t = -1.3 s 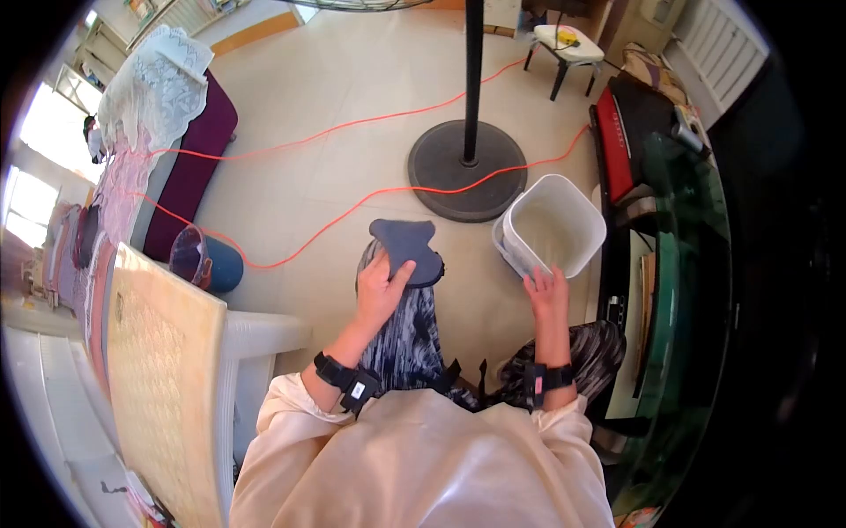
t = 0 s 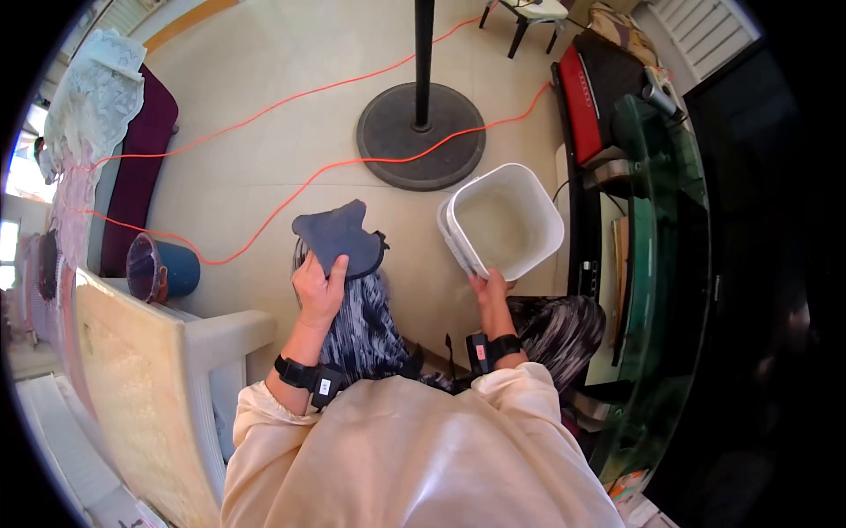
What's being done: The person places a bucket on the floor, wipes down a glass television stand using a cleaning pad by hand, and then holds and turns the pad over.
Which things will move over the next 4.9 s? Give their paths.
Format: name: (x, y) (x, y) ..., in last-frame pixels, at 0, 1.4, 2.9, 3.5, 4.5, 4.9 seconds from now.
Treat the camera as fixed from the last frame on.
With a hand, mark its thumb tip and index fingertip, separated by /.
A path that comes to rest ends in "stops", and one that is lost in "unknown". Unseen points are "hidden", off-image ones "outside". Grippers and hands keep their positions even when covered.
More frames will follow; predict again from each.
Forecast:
white square plastic bucket: (501, 223) (491, 242) (372, 211) (379, 210) stops
dark gray cleaning pad: (338, 239) (601, 289) (591, 276) (524, 300) (527, 287) (532, 216)
left hand: (344, 254)/(334, 238) (462, 263)/(457, 261) (342, 179)/(327, 161) (520, 307)/(518, 277) (360, 290)/(354, 268) (362, 287)/(366, 267)
right hand: (485, 268)/(506, 269) (628, 290)/(622, 271) (618, 275)/(611, 258) (558, 284)/(575, 249) (573, 271)/(542, 258) (567, 200)/(534, 194)

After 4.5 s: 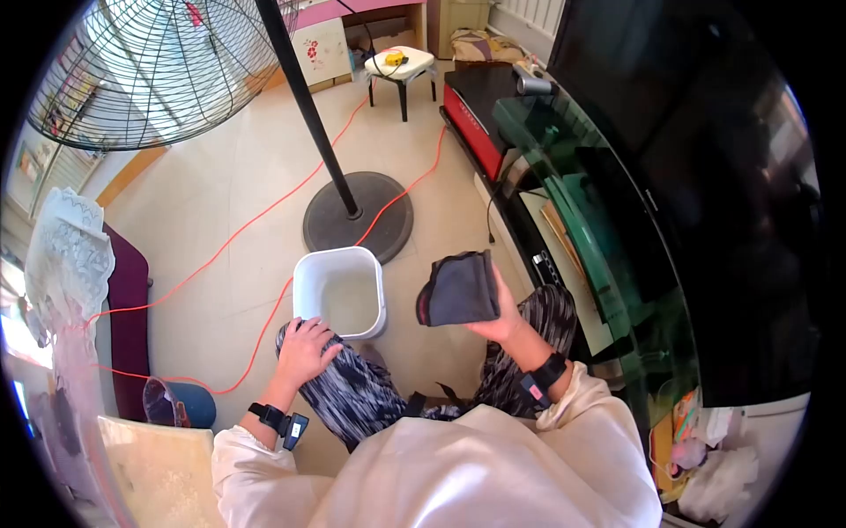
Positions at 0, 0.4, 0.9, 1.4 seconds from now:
dark gray cleaning pad: (459, 290) (442, 238) (426, 269) (453, 279)
left hand: (340, 351)/(330, 337) (341, 350)/(339, 334) (352, 330)/(352, 325) (399, 321)/(392, 308)
right hand: (489, 260)/(457, 263) (465, 212)/(437, 222) (436, 256)/(415, 266) (466, 264)/(446, 270)

